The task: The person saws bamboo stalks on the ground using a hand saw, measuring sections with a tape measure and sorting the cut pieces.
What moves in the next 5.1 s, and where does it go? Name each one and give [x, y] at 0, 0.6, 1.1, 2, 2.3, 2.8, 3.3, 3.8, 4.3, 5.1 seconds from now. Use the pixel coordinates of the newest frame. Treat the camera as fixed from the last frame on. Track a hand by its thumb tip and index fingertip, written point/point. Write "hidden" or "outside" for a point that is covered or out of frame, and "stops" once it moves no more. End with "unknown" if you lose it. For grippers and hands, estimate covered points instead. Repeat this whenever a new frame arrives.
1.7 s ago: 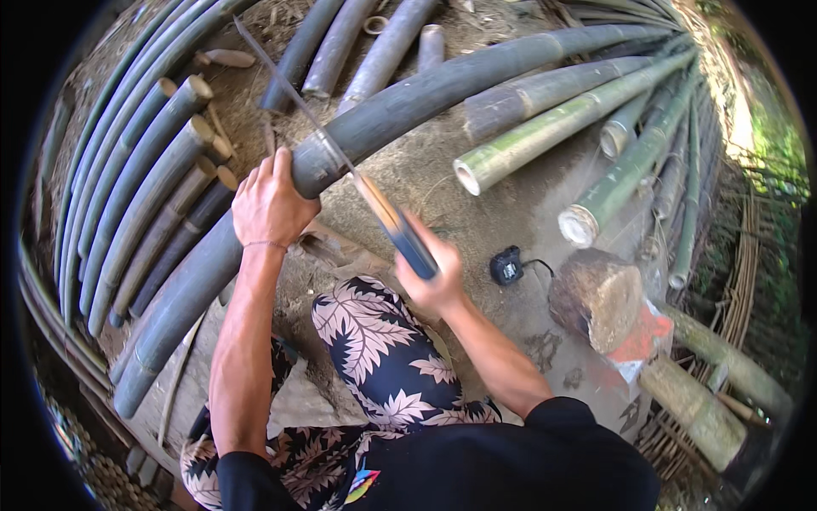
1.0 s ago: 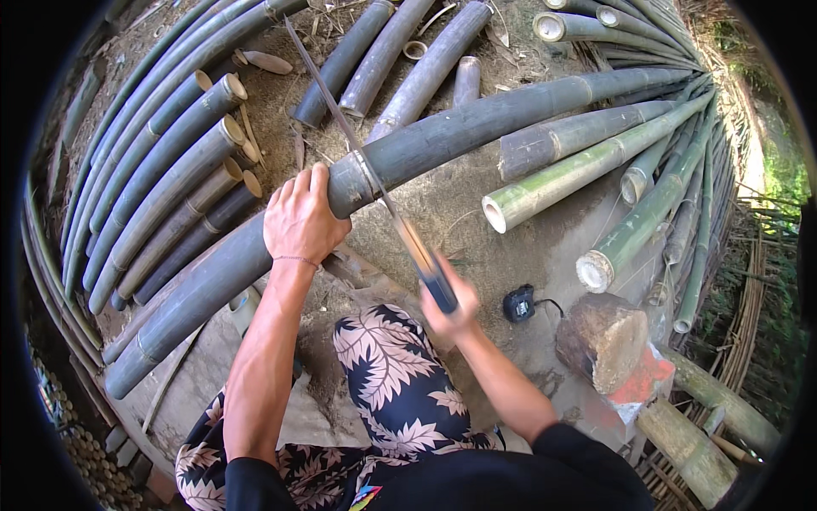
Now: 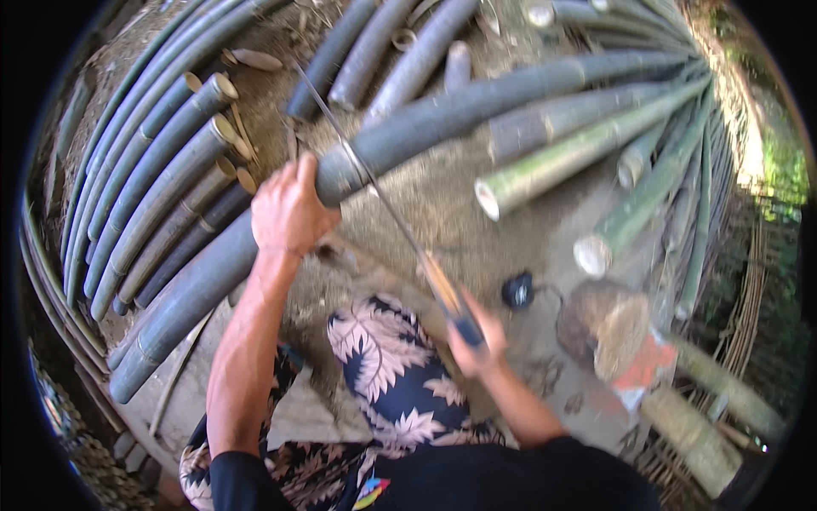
hand saw with wooden handle: [402, 230] [424, 248] [429, 262] [432, 270] [393, 171] [382, 166] [357, 189] [374, 232] [565, 175] [662, 423]
long dark bamboo pole: [434, 118] [443, 116] [457, 113] [446, 111] [470, 104] [464, 99] [488, 94] [488, 94] [488, 94] [584, 85]
cut dark bamboo section: hidden hidden hidden hidden hidden hidden [229, 277] [113, 207] [107, 169] [107, 169]
left hand: [325, 206]/[311, 159] [331, 204]/[318, 161] [252, 278]/[242, 221] [251, 271]/[246, 216] [269, 251]/[263, 198] [266, 263]/[257, 208] [230, 303]/[223, 247] [129, 209]/[119, 172] [214, 109]/[207, 108] [396, 188]/[376, 132]
right hand: [453, 327]/[461, 287] [471, 343]/[480, 309] [474, 356]/[486, 320] [482, 366]/[491, 334] [434, 267]/[446, 223] [432, 272]/[443, 226] [410, 283]/[416, 247] [429, 390]/[452, 338] [544, 434]/[549, 410] [588, 496]/[616, 476]

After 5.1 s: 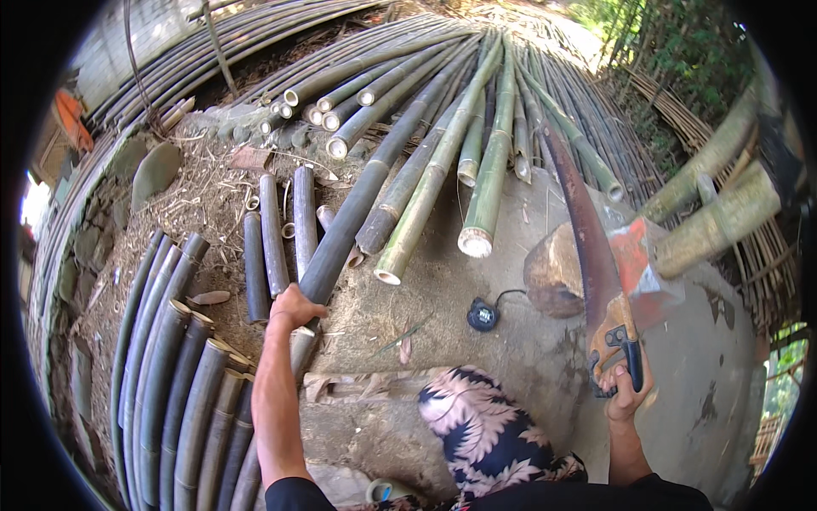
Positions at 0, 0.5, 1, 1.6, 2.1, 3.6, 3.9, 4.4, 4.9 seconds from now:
hand saw with wooden handle: [596, 268] [671, 374] [703, 434] [707, 415] [700, 424] [439, 250] [486, 262] [523, 298] [520, 313]
long dark bamboo pole: [364, 192] [303, 281] [323, 217] [301, 287] [307, 271] [277, 414] [269, 428] [275, 400] [261, 399]
left hand: [322, 315]/[299, 298] [213, 509]/[244, 504] [305, 305]/[266, 265] [202, 476]/[227, 476] [295, 352]/[265, 322] [308, 386]/[273, 361] [257, 488]/[231, 468] [272, 486]/[248, 455] [253, 476]/[224, 461]
right hand: [621, 370]/[629, 334] [654, 477]/[669, 447] outside outside/[677, 494] outside [566, 327]/[567, 338] [588, 326]/[585, 337] [596, 386]/[590, 385] [591, 398]/[589, 401]

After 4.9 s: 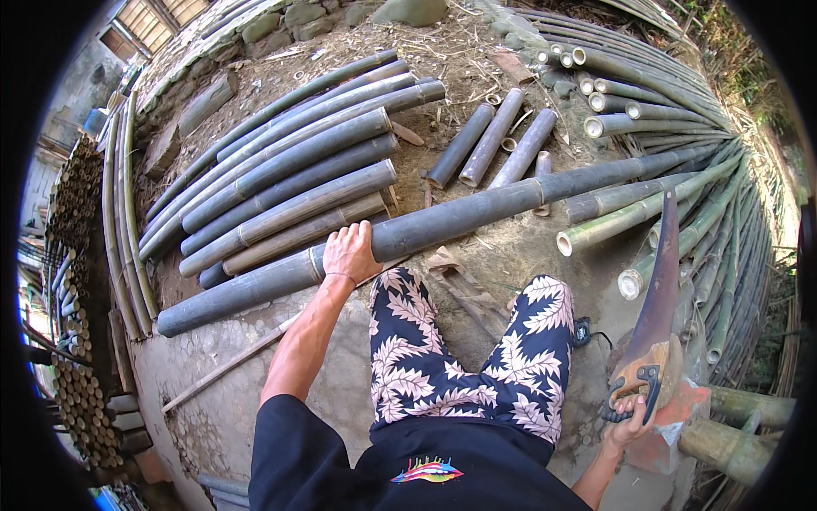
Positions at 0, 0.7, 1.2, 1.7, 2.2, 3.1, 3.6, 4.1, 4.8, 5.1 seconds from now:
hand saw with wooden handle: [656, 313] [656, 362] [651, 270] [579, 228] [591, 243] [567, 255] [578, 280] [564, 233] [572, 281] [559, 224]
long dark bamboo pole: [460, 215] [514, 193] [507, 198] [549, 187] [564, 185] [552, 184] [559, 185] stops
left hand: [377, 259]/[366, 230] [509, 205]/[504, 184] [459, 230]/[455, 201] [527, 196]/[498, 191] [546, 189]/[511, 189] [532, 192]/[503, 189] [526, 210]/[514, 188] [530, 207]/[519, 186] [520, 208]/[510, 188] [524, 217]/[512, 196]
right hand: [641, 398]/[638, 400] [624, 445]/[635, 431] [646, 365]/[651, 347] [603, 302]/[609, 274] [611, 301]/[614, 276] [595, 307]/[596, 289] [606, 329]/[608, 313] [587, 293]/[593, 271] [605, 330]/[603, 317] [584, 285]/[586, 266]

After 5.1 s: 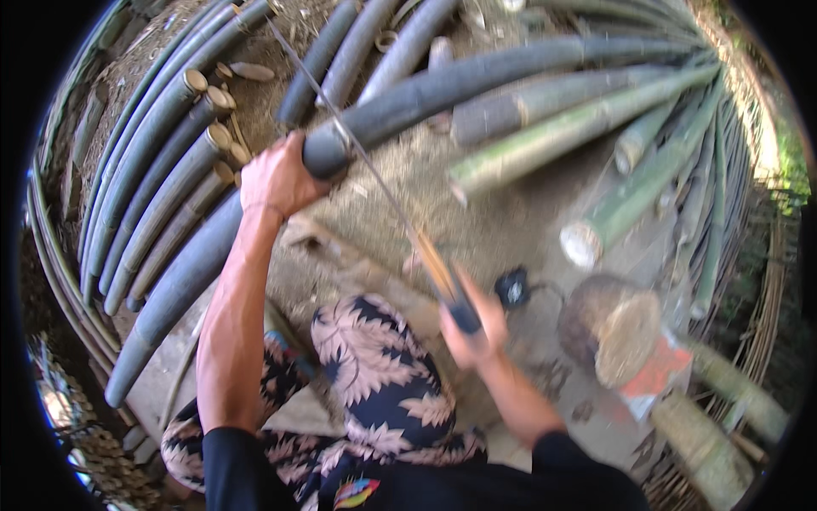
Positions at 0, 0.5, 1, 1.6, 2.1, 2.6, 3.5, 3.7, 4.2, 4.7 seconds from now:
hand saw with wooden handle: [389, 198] [424, 282] [391, 216] [348, 175] [394, 258] [379, 256] [323, 162] [375, 230] [326, 156] [344, 182]
long dark bamboo pole: [402, 109] [385, 119] [389, 112] [388, 117] [373, 119] [361, 126] [378, 118] [372, 123] [386, 120] [368, 117]
left hand: [328, 193]/[305, 160] [310, 192]/[293, 160] [311, 190]/[292, 160] [309, 193]/[290, 162] [298, 194]/[279, 164] [294, 196]/[277, 167] [297, 201]/[279, 154] [293, 198]/[276, 163] [298, 189]/[280, 143] [296, 197]/[276, 151]
right hand: [449, 319]/[453, 281] [479, 396]/[484, 365] [437, 320]/[447, 283] [413, 298]/[421, 254] [445, 354]/[457, 321] [420, 321]/[428, 281] [373, 265]/[381, 215] [421, 337]/[428, 299] [379, 262]/[388, 213] [410, 320]/[420, 281]

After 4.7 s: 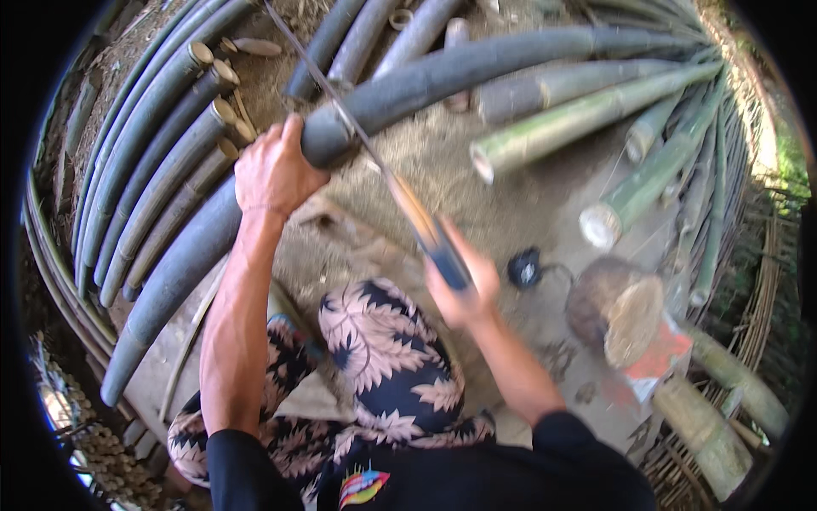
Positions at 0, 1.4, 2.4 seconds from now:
hand saw with wooden handle: [377, 156] [400, 203] [369, 143]
right hand: [443, 301]/[455, 260] [452, 311]/[461, 273] [416, 247]/[429, 197]

